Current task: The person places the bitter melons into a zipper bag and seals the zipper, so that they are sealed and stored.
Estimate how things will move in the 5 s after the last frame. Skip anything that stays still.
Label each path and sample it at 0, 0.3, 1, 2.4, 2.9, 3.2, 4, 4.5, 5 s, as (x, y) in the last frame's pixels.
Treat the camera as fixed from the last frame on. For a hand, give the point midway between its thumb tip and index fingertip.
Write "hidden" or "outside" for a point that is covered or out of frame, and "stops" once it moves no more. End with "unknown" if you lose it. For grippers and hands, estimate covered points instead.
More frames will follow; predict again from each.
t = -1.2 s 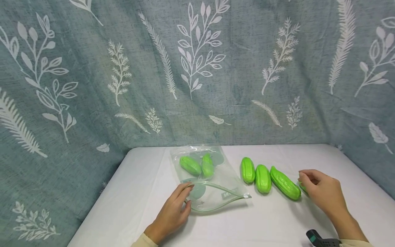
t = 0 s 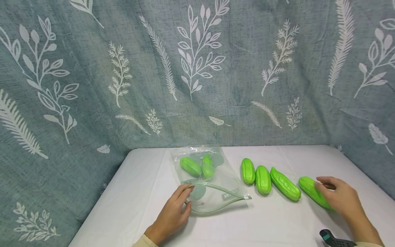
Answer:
long green bitter melon: (318, 193) (318, 193) (317, 193) (300, 178) (292, 175) (281, 176) (265, 180) (258, 182) (251, 185)
right hand: (318, 177) (314, 179) (314, 181) (300, 166) (293, 165) (285, 167) (267, 174) (262, 177) (255, 181)

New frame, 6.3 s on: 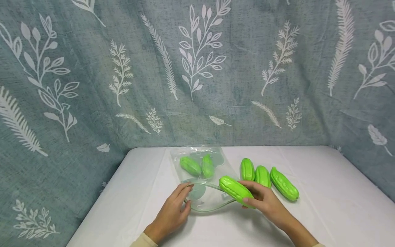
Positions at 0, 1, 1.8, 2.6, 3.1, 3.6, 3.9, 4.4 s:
long green bitter melon: (238, 191) (232, 196) (222, 203) (216, 204) (216, 205) (213, 203) (208, 201) (206, 199)
right hand: (244, 187) (240, 193) (228, 199) (222, 201) (222, 202) (218, 201) (213, 198) (210, 196)

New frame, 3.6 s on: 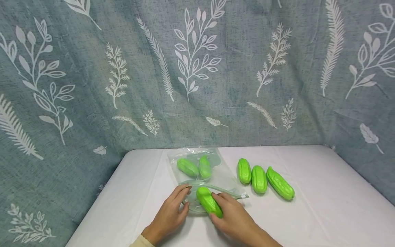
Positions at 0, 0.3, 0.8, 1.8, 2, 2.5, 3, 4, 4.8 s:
long green bitter melon: (210, 203) (205, 202) (203, 200) (200, 192) (199, 190) (199, 188) (197, 186) (193, 182) (192, 179)
right hand: (215, 201) (209, 199) (207, 196) (205, 192) (206, 192) (209, 190) (208, 188) (204, 186) (203, 183)

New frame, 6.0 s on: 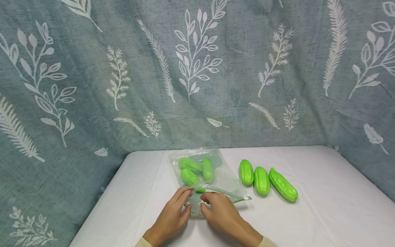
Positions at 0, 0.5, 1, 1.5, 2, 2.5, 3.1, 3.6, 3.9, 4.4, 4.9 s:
right hand: (206, 199) (208, 196) (228, 185) (250, 177) (264, 174) (278, 171) (292, 172) (289, 176) (287, 176) (284, 175) (283, 176)

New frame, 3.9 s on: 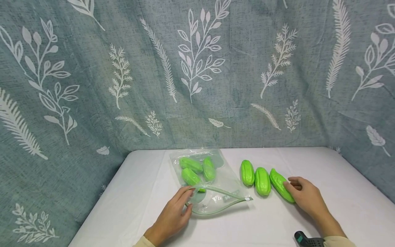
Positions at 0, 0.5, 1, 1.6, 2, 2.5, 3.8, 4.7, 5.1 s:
green bitter melon with pointed tip: (283, 186) (283, 186) (283, 186) (285, 184) (289, 180) (289, 179) (287, 176) stops

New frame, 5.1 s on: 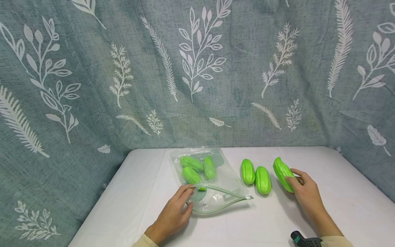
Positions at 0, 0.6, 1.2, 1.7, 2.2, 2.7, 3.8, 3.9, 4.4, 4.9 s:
green bitter melon with pointed tip: (285, 175) (282, 175) (278, 175) (275, 174) (265, 176) (255, 181) (243, 190) (242, 191) (230, 203) (221, 205)
right hand: (290, 171) (286, 170) (282, 170) (278, 169) (269, 170) (259, 175) (249, 183) (248, 184) (238, 197) (228, 200)

